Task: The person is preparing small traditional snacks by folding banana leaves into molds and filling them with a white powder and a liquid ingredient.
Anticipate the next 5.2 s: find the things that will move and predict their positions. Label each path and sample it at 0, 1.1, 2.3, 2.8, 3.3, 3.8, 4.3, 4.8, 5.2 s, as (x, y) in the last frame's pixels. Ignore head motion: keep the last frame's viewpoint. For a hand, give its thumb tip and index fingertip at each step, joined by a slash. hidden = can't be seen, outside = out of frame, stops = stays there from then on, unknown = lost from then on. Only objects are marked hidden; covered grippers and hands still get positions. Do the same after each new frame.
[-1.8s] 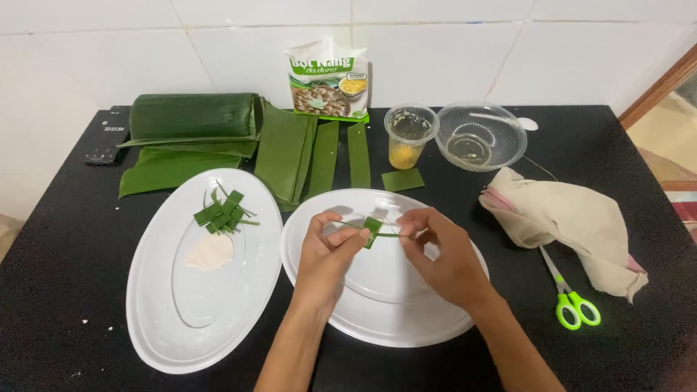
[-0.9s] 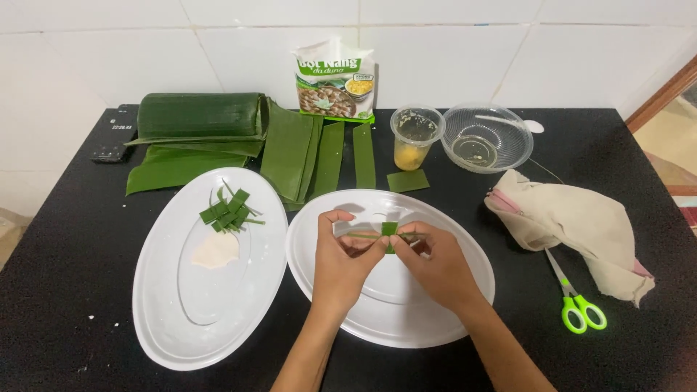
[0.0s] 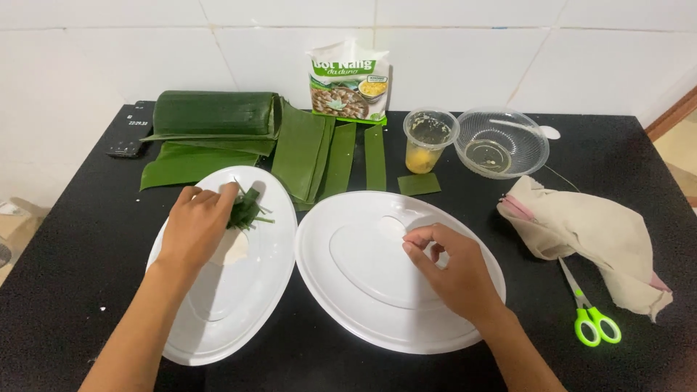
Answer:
small rectangular banana leaf piece: (419, 184) (419, 184) (408, 161) (391, 247) (391, 261) stops
white plastic spoon: (397, 232) (416, 238) (516, 147) (477, 187) (433, 242) (428, 249) (427, 251) stops
left hand: (217, 204)/(223, 202) (216, 221)/(237, 197) (390, 164)/(392, 164) (376, 252)/(367, 239) (371, 251)/(383, 248) (376, 260)/(383, 250) stops
right hand: (404, 245)/(403, 237) (435, 246)/(429, 233) (537, 158)/(526, 153) (483, 191)/(484, 195) (438, 244)/(435, 238) (434, 249)/(427, 248) (432, 250)/(427, 249) stops

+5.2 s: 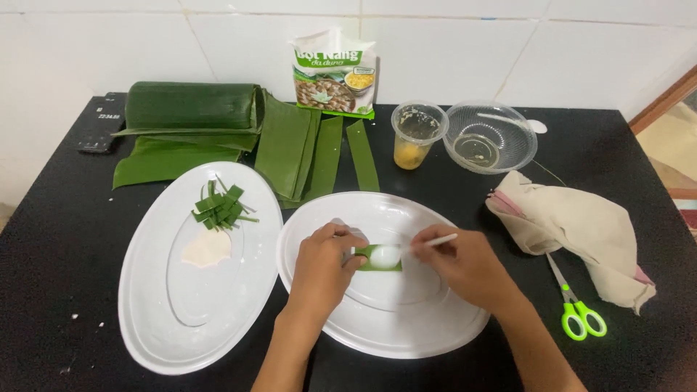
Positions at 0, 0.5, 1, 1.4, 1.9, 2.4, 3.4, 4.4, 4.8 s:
white plastic spoon: (412, 248) (377, 246) (215, 254) (209, 255) (217, 243) (233, 230) (291, 236) (419, 220) hidden
small piece of white dough: hidden hidden hidden hidden (198, 263) (217, 246) (241, 267) (384, 216) (399, 225)
left hand: (363, 260)/(367, 246) (304, 277)/(307, 257) (216, 293)/(209, 291) (214, 290)/(210, 289) (217, 286)/(210, 288) (218, 284)/(210, 289) (230, 275)/(228, 268) (374, 221)/(375, 204) (393, 226)/(392, 218)
right hand: (417, 246)/(414, 246) (362, 255)/(360, 250) (211, 264)/(201, 262) (206, 260)/(201, 265) (217, 247)/(213, 255) (231, 237)/(227, 236) (276, 246)/(280, 237) (418, 222)/(417, 216) (408, 232)/(403, 227)

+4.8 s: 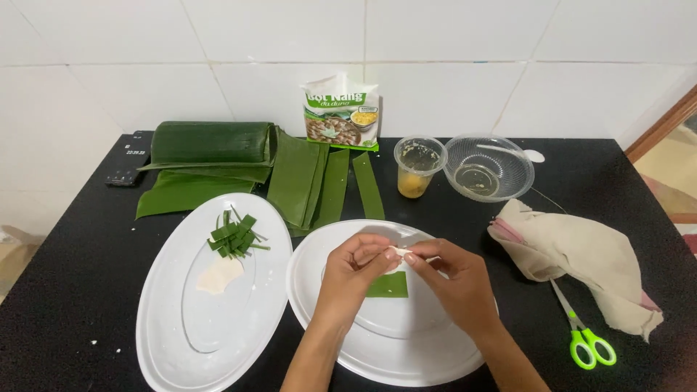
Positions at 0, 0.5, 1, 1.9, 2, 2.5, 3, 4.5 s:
small piece of white dough: (400, 253) (402, 255) (412, 267) (405, 270) (404, 270) (406, 274) (405, 279) (406, 266)
left hand: (394, 253)/(393, 246) (407, 260)/(408, 248) (408, 265)/(401, 241) (413, 276)/(399, 238) (413, 275)/(396, 239) (410, 279)/(398, 243) (415, 286)/(395, 244) (420, 277)/(413, 258)
right hand: (409, 259)/(404, 255) (410, 259)/(410, 257) (406, 274)/(402, 262) (408, 277)/(402, 267) (407, 275)/(400, 268) (402, 280)/(396, 265) (402, 280)/(395, 273) (415, 271)/(404, 263)

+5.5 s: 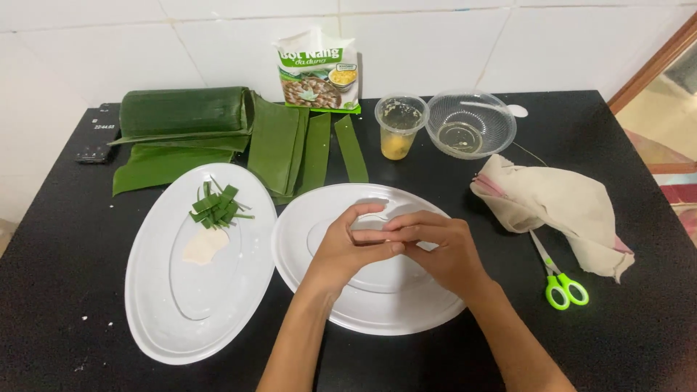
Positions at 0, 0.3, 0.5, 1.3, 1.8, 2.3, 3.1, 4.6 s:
small piece of white dough: (390, 242) (391, 244) (393, 243) (392, 228) (386, 225) (395, 232) (394, 242) (386, 223)
left hand: (402, 249)/(383, 211) (400, 248)/(382, 210) (399, 245)/(382, 205) (390, 233)/(384, 219) (399, 235)/(394, 218) (398, 236)/(385, 209) (400, 242)/(383, 212) (392, 233)/(391, 218)
right hand: (392, 244)/(386, 237) (390, 244)/(382, 238) (389, 243)/(380, 235) (397, 231)/(389, 222) (398, 228)/(389, 222) (392, 241)/(386, 224) (389, 242)/(381, 231) (398, 228)/(389, 223)

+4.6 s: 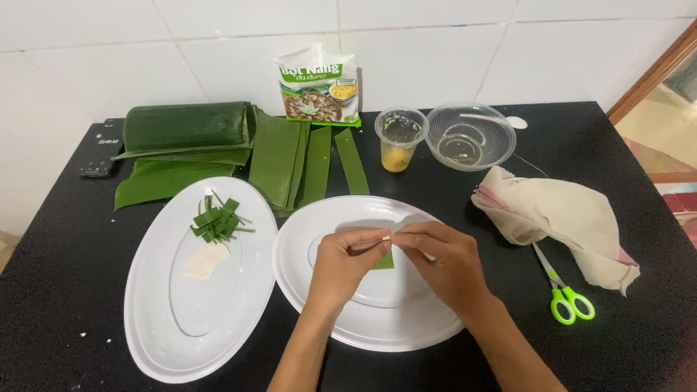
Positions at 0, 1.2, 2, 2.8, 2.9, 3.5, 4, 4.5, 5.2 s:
small piece of white dough: (387, 237) (396, 252) (395, 253) (398, 246) (396, 247) (394, 239) stops
left hand: (393, 247)/(392, 231) (404, 260)/(382, 221) (403, 256)/(381, 216) (398, 255)/(377, 213) (397, 252)/(378, 217) (396, 244)/(394, 232) (391, 245)/(392, 233) (391, 245)/(391, 234) (388, 242)/(385, 229)
right hand: (399, 242)/(389, 237) (393, 254)/(387, 249) (395, 254)/(386, 246) (398, 249)/(390, 243) (399, 248)/(391, 243) (404, 246)/(399, 234) (411, 238)/(403, 229) (409, 238)/(403, 226) (415, 240)/(408, 229)

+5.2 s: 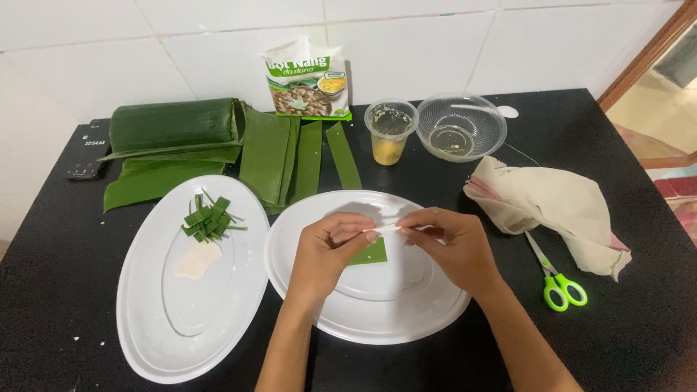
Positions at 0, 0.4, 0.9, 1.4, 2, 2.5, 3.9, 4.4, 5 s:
small piece of white dough: (387, 228) (387, 225) (385, 224) (385, 234) (391, 231) (394, 230) (390, 231) (390, 232) (388, 246)
left hand: (379, 235)/(376, 222) (371, 231)/(375, 220) (375, 236)/(379, 222) (393, 243)/(386, 222) (389, 235)/(389, 223) (388, 237)/(389, 226) (389, 233)/(388, 223) (388, 238)/(380, 219) (389, 248)/(376, 222)
right hand: (407, 232)/(399, 222) (409, 225)/(400, 219) (402, 228)/(392, 220) (396, 234)/(387, 225) (395, 238)/(388, 222) (400, 238)/(395, 225) (392, 237)/(386, 222) (397, 237)/(391, 229) (390, 250)/(383, 237)

